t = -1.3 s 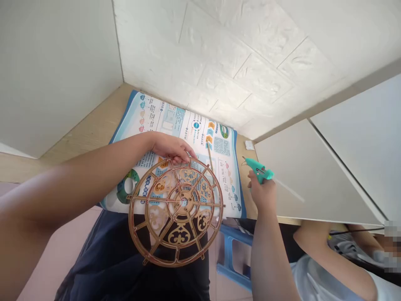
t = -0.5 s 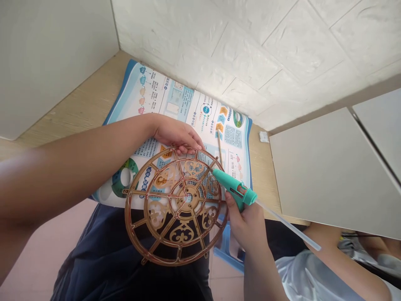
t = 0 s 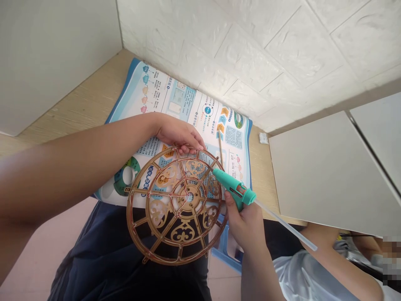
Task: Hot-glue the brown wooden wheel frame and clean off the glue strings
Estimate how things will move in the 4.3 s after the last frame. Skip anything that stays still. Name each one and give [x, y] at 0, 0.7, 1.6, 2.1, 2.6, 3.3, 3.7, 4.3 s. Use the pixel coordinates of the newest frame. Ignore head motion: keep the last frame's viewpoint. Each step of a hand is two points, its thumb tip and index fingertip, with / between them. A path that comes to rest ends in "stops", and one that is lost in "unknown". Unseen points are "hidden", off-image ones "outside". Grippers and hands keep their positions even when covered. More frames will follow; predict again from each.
brown wooden wheel frame: [179, 205] [179, 205] [178, 206] [181, 206] [183, 199] [191, 198] [196, 201] [181, 196]
teal hot glue gun: [234, 187] [242, 187] [233, 186] [231, 183] [274, 236] [249, 230] [265, 201] [234, 191]
left hand: [203, 156]/[200, 156] [203, 155]/[201, 157] [204, 157]/[199, 157] [201, 156]/[204, 158] [201, 153]/[210, 155] [208, 148]/[210, 147] [205, 147]/[208, 149] [199, 148]/[208, 148]
right hand: [225, 190]/[220, 185] [233, 189]/[224, 185] [223, 188]/[219, 177] [225, 185]/[219, 176] [257, 234]/[244, 231] [238, 228]/[231, 230] [241, 203]/[249, 201] [206, 202]/[235, 187]

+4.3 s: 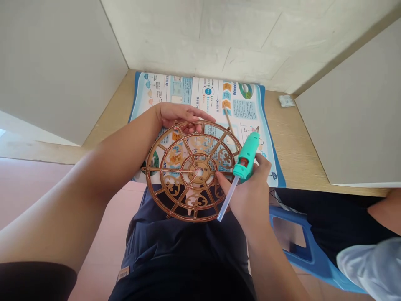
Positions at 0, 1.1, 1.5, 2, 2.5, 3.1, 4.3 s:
teal hot glue gun: [247, 156] [238, 156] [222, 202] [220, 195] [213, 194] [204, 193] [187, 190]
right hand: [218, 172]/[249, 154] [213, 172]/[240, 156] [208, 201]/[210, 200] [207, 197]/[207, 195] [201, 199]/[203, 198] [193, 197]/[196, 200] [178, 193]/[182, 196]

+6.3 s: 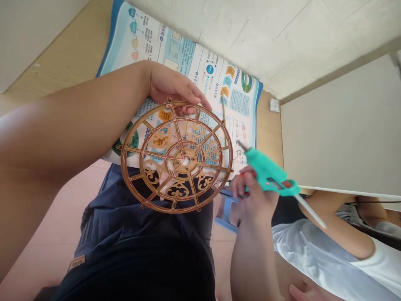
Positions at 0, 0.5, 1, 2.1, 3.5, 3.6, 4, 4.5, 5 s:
teal hot glue gun: [268, 172] [274, 139] [264, 147] [251, 149] [260, 198] [260, 197] [261, 197] [259, 199] [257, 205]
right hand: [244, 169]/[242, 174] [248, 147]/[256, 139] [240, 161]/[248, 156] [232, 164]/[234, 149] [254, 201]/[250, 193] [253, 200]/[249, 192] [254, 199]/[244, 186] [252, 201]/[244, 190] [249, 209]/[243, 195]

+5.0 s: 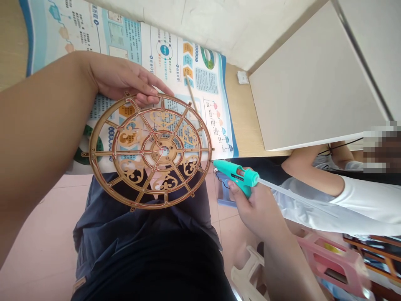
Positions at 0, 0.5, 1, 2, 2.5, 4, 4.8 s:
teal hot glue gun: [237, 175] [237, 168] [239, 165] [241, 162] [241, 165] stops
right hand: [229, 180]/[224, 170] [230, 172]/[225, 162] [232, 170]/[227, 161] [233, 166]/[229, 158] [233, 168]/[229, 159] [233, 170]/[225, 159] [233, 172]/[226, 169]

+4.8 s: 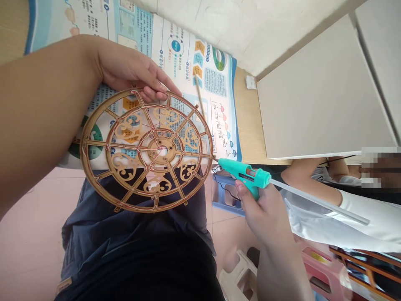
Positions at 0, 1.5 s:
brown wooden wheel frame: [147, 150] [173, 142]
left hand: [169, 97]/[178, 100] [183, 74]/[170, 79]

